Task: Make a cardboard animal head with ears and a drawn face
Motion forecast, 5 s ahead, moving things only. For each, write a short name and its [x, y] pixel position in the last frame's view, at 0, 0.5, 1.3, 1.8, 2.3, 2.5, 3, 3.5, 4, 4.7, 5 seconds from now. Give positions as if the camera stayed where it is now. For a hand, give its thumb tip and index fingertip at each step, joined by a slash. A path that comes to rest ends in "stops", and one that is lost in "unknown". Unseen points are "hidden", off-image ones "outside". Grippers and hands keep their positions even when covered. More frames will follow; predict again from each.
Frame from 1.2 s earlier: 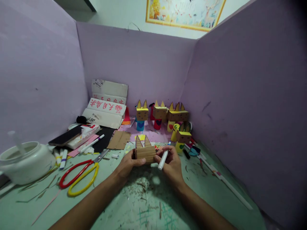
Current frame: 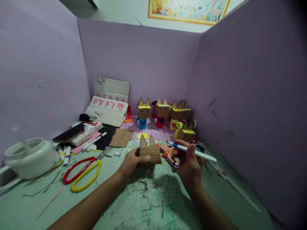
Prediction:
white marker with blue tip: [192, 151] [171, 153] [170, 157] [170, 156] [169, 156] [169, 156] [169, 156] [171, 156] [170, 157] stops
right hand: [190, 143]/[176, 142] [161, 146]/[158, 143] [156, 151]/[157, 156] [157, 151]/[157, 156] [157, 150]/[158, 154] [157, 150]/[157, 154] [157, 150]/[157, 154] [159, 150]/[159, 154] [158, 150]/[158, 155] [155, 151]/[156, 155] [155, 151]/[156, 156]

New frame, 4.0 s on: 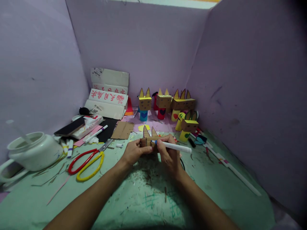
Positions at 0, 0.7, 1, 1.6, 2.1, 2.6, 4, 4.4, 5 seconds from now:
white marker with blue tip: [172, 146] [170, 146] [170, 146] [170, 146] [176, 141] [185, 143] [181, 143] [189, 143] [181, 145]
right hand: [160, 141]/[160, 145] [157, 141]/[158, 145] [157, 142]/[158, 146] [157, 140]/[158, 144] [163, 135]/[165, 141] [172, 137]/[173, 143] [169, 138]/[170, 143] [175, 136]/[175, 142] [168, 139]/[169, 143]

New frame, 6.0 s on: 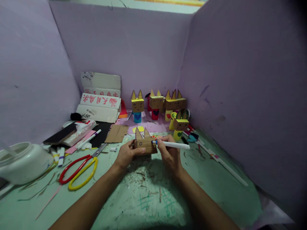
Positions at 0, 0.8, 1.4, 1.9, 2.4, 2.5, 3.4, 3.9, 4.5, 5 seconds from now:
white marker with blue tip: [171, 144] [171, 144] [172, 144] [172, 144] [172, 144] [173, 143] [173, 144] [172, 144] [174, 144] [165, 145]
right hand: [159, 140]/[160, 145] [159, 140]/[160, 144] [160, 139]/[161, 143] [160, 139]/[161, 144] [160, 139]/[161, 145] [160, 139]/[161, 144] [160, 139]/[161, 144] [160, 139]/[161, 143] [161, 139]/[161, 144] [152, 140]/[153, 144]

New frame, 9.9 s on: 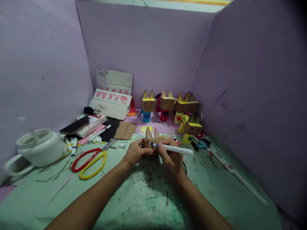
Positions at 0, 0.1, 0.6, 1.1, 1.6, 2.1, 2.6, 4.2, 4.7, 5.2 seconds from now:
white marker with blue tip: [173, 149] [173, 149] [175, 148] [173, 148] [174, 149] [173, 148] [172, 149] [192, 144] [193, 141] [187, 141]
right hand: [159, 143]/[159, 148] [160, 143]/[160, 148] [162, 143]/[162, 147] [159, 143]/[159, 146] [160, 143]/[161, 148] [160, 143]/[160, 147] [159, 143]/[158, 148] [180, 133]/[178, 131] [178, 134]/[173, 140] [176, 133]/[171, 135]

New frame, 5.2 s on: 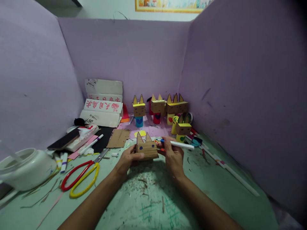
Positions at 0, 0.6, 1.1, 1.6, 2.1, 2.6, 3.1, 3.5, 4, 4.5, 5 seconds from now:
white marker with blue tip: [177, 144] [180, 148] [177, 149] [176, 149] [175, 149] [174, 149] [174, 150] [174, 149] [175, 148] [177, 148] [182, 148]
right hand: [165, 137]/[162, 139] [167, 143]/[164, 148] [164, 145]/[160, 149] [163, 145]/[160, 149] [162, 145]/[159, 149] [161, 146]/[158, 150] [161, 146]/[158, 151] [161, 146]/[158, 152] [162, 144]/[159, 150] [163, 144]/[160, 149] [167, 142]/[164, 145]

